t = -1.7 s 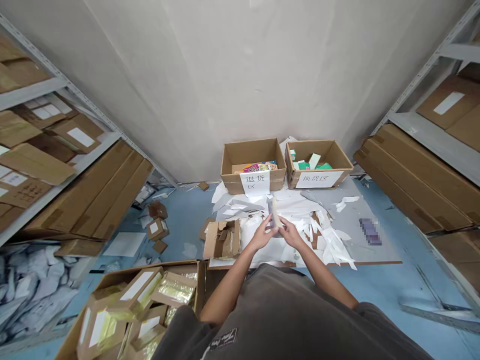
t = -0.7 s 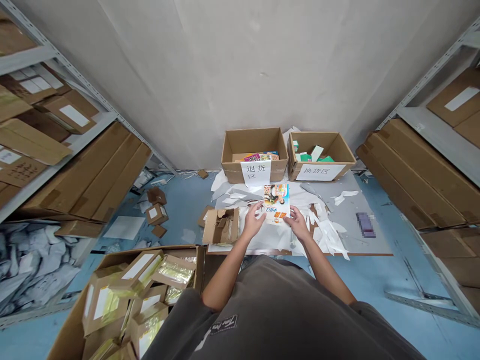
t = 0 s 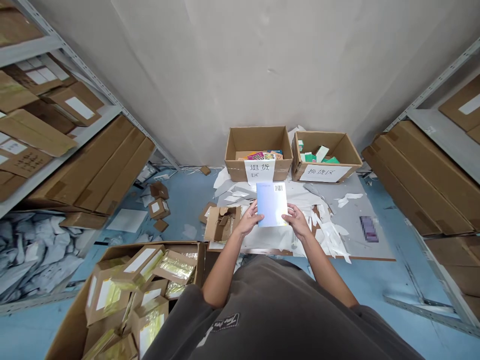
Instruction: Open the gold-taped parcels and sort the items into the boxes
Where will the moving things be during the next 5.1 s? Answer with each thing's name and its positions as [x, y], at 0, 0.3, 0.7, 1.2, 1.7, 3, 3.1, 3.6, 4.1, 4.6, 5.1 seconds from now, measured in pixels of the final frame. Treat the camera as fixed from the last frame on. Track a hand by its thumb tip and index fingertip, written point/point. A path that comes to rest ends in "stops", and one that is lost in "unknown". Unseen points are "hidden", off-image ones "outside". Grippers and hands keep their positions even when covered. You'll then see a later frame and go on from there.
book with colorful front and pale blue back: [271, 204] [269, 202] [269, 184] [269, 149] stops
small opened cardboard box: [223, 224] [223, 224] [223, 224] [223, 224] [223, 224] [223, 224] [223, 224] [223, 224] [238, 228] [249, 219] [320, 223]
white wrapping paper sheet: [270, 237] [270, 237] [270, 237] [270, 237] [270, 237] [270, 236] [271, 232] [255, 217] [240, 227] [249, 221] [321, 225]
left hand: [265, 216]/[260, 196] [254, 216]/[251, 193] [252, 187]/[251, 173] [263, 144]/[258, 137] [262, 156]/[256, 150] [263, 241]/[264, 241] [263, 239]/[265, 238] [238, 229]/[242, 224] [220, 249]/[224, 241] [230, 235]/[233, 236] [317, 239]/[319, 242]
right hand: [282, 215]/[284, 205] [273, 211]/[278, 202] [272, 184]/[275, 178] [280, 141]/[281, 139] [282, 159]/[285, 158] [286, 243]/[283, 241] [285, 237]/[284, 239] [243, 213]/[248, 213] [226, 235]/[227, 231] [246, 237]/[245, 231] [330, 250]/[330, 249]

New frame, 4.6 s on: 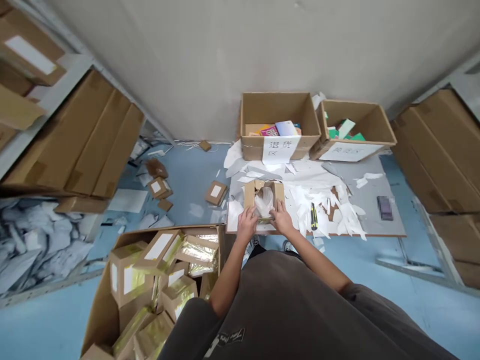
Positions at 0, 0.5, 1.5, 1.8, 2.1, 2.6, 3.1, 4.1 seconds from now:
small opened cardboard box: [264, 200] [337, 203] [354, 278] stops
white wrapping paper sheet: [264, 202] [365, 211] hidden hidden hidden hidden hidden hidden
small gold-taped parcel with white label: [161, 251] [161, 251] [161, 251] [161, 251] [161, 251] [161, 251] [161, 251] [170, 270]
left hand: [255, 220]/[259, 221] [351, 224]/[353, 227] [415, 256]/[425, 248] [355, 241]/[356, 228] [279, 268]/[273, 254] [188, 356]/[169, 352] [185, 279]/[164, 271] [184, 279]/[163, 275]
right hand: [271, 221]/[270, 215] [362, 234]/[360, 233] [445, 272]/[453, 262] [391, 242]/[395, 226] [314, 251]/[310, 234] [206, 307]/[186, 298] [197, 258]/[178, 249] [187, 259]/[155, 267]

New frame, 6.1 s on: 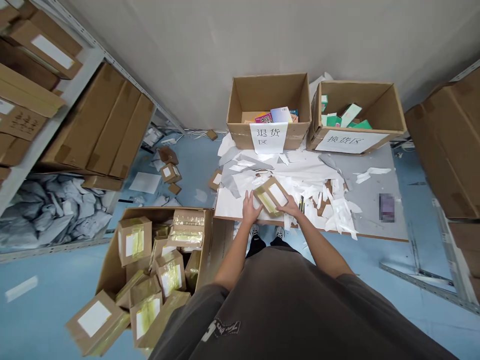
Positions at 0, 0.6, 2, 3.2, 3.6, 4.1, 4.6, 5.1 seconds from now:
yellow and black utility knife: [301, 206] [301, 206] [301, 206] [301, 206] [301, 206] [300, 209] [298, 192] [268, 187]
left hand: [262, 207]/[255, 191] [264, 211]/[266, 199] [271, 191]/[263, 182] [267, 199]/[263, 188] [266, 201]/[262, 181] [265, 205]/[263, 180] [273, 206]/[264, 184] [271, 202]/[266, 185]
right hand: [276, 209]/[281, 194] [272, 212]/[273, 200] [281, 194]/[281, 180] [278, 200]/[278, 189] [278, 195]/[278, 184] [299, 210]/[303, 210] [296, 196]/[299, 190] [272, 201]/[269, 182]

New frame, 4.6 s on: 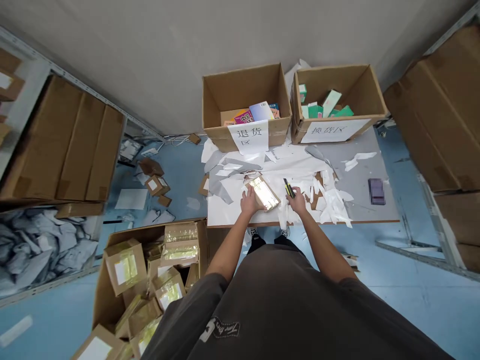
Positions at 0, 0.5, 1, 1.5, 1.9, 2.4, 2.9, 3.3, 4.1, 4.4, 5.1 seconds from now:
small gold-taped parcel with white label: [263, 193] [259, 191] [262, 193] [265, 193] [263, 197] [261, 199] [261, 199] [262, 201] stops
yellow and black utility knife: [289, 189] [256, 189] [269, 204] [283, 206] [285, 194] [281, 196] [284, 210] [289, 212] [283, 211] [279, 211] [286, 210]
left hand: [266, 207]/[253, 185] [262, 203]/[256, 186] [264, 206]/[257, 187] [265, 207]/[258, 186] [270, 212]/[269, 197] [264, 212]/[269, 203] [265, 213]/[268, 197] [268, 206]/[267, 192] stops
right hand: [287, 194]/[289, 187] [263, 202]/[258, 183] [274, 211]/[271, 203] [285, 212]/[283, 204] [276, 200]/[286, 191] [283, 197]/[282, 197] [286, 210]/[286, 212] [291, 212]/[291, 214] [284, 214]/[284, 207] stops

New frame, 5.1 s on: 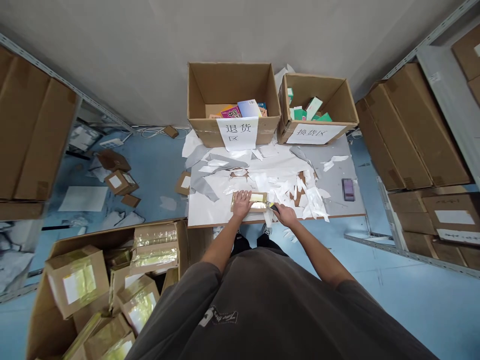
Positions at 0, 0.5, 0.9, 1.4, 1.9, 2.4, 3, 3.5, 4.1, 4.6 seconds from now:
small gold-taped parcel with white label: [251, 202] [251, 201] [248, 197] [240, 196] [237, 201] stops
yellow and black utility knife: [273, 207] [276, 204] [266, 199] [259, 192] [257, 186] [258, 200] [262, 205] [264, 206] [259, 203] [271, 205]
left hand: [253, 201]/[251, 191] [254, 201]/[251, 191] [245, 199]/[238, 191] [237, 212]/[247, 203] [248, 209]/[246, 199] [246, 212]/[245, 198] [248, 214]/[244, 195] [245, 215]/[245, 199] [246, 215]/[244, 196] [246, 207]/[243, 193]
right hand: [270, 209]/[272, 204] [277, 208]/[278, 203] [260, 200]/[265, 199] [252, 196]/[260, 193] [253, 190]/[258, 188] [259, 202]/[263, 201] [258, 207]/[265, 209] [257, 208]/[265, 210] [264, 209]/[264, 206] [269, 213]/[274, 210]

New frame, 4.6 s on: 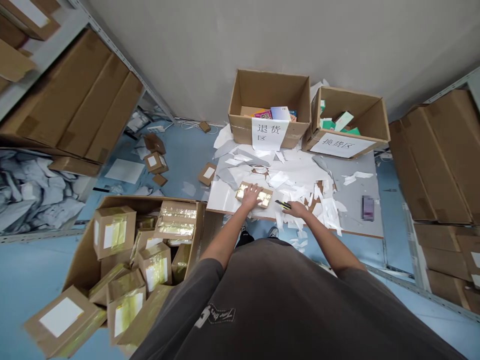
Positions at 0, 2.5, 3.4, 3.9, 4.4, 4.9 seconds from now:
small gold-taped parcel with white label: [254, 195] [256, 200] [260, 189] [257, 192] [257, 185] [257, 184]
yellow and black utility knife: [285, 205] [278, 202] [276, 201] [273, 208] [268, 200] [265, 178]
left hand: [261, 201]/[261, 188] [250, 201]/[244, 191] [254, 196]/[253, 194] [254, 198]/[252, 196] [250, 189]/[245, 182] [255, 199]/[253, 179]
right hand: [282, 211]/[287, 210] [267, 202]/[273, 201] [268, 193]/[269, 195] [271, 197]/[271, 200] [261, 190]/[261, 192] [259, 182]/[263, 179]

